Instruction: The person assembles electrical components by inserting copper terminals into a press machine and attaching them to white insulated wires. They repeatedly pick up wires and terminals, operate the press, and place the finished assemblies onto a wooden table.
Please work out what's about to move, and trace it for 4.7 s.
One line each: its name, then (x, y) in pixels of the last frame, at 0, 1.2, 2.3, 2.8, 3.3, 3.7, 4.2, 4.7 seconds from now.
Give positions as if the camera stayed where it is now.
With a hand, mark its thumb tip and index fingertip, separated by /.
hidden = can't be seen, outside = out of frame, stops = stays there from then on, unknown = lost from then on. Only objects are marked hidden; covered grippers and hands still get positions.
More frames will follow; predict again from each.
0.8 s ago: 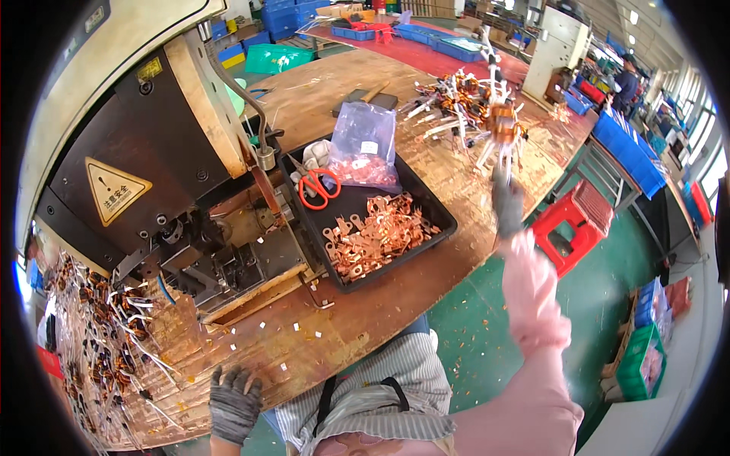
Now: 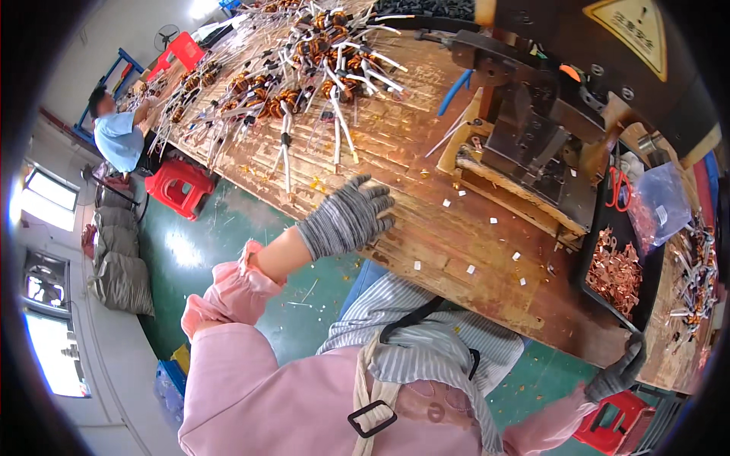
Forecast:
copper coil assembly with white, lilac and red wires: hidden (254, 115) (366, 211) (383, 289) (403, 211) (412, 222) (410, 225) (410, 217)
left hand: (378, 228)/(388, 216) (261, 136)/(257, 124) (335, 232)/(344, 191) (339, 303)/(382, 270) (375, 209)/(407, 182) (397, 227)/(416, 212) (383, 220)/(405, 210) (395, 218)/(418, 205)
right hand: (637, 346)/(640, 337) (515, 309)/(516, 304) (377, 249)/(369, 237) (417, 342)/(405, 312) (449, 249)/(457, 232) (447, 251)/(454, 240) (458, 276)/(469, 277) (597, 280)/(605, 263)

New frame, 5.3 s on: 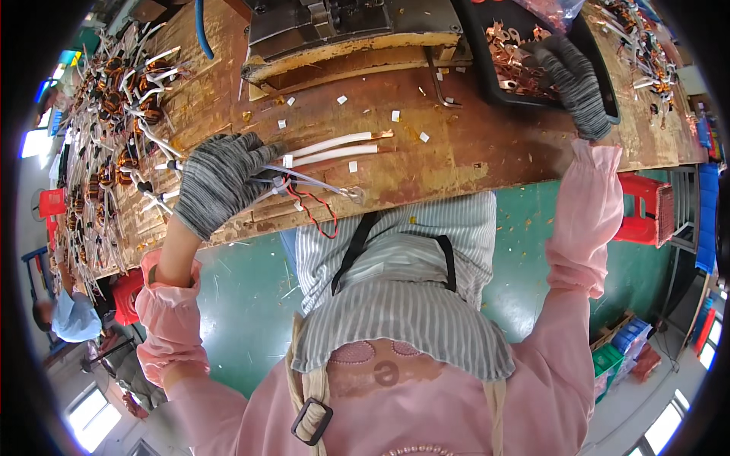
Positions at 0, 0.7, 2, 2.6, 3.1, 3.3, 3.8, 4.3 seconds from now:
copper coil assembly with white, lilac and red wires: (274, 168) (258, 168) (251, 175) (254, 168) (254, 154) (255, 149) (248, 170) (235, 183)
copper ring terminal: hidden (454, 152) (381, 130) (381, 143) (388, 149) (382, 141) (389, 144) (395, 149)
left hand: (266, 182)/(268, 157) (250, 177)/(256, 151) (250, 185)/(251, 158) (251, 179)/(253, 151) (233, 158)/(245, 137) (232, 149)/(243, 130) (238, 188)/(221, 135) (219, 205)/(191, 164)
right hand: (534, 55)/(532, 50) (465, 165)/(465, 141) (398, 126)/(388, 110) (400, 141)/(389, 130) (398, 158)/(387, 137) (386, 152)/(381, 128) (398, 148)/(390, 134) (406, 153)/(399, 137)

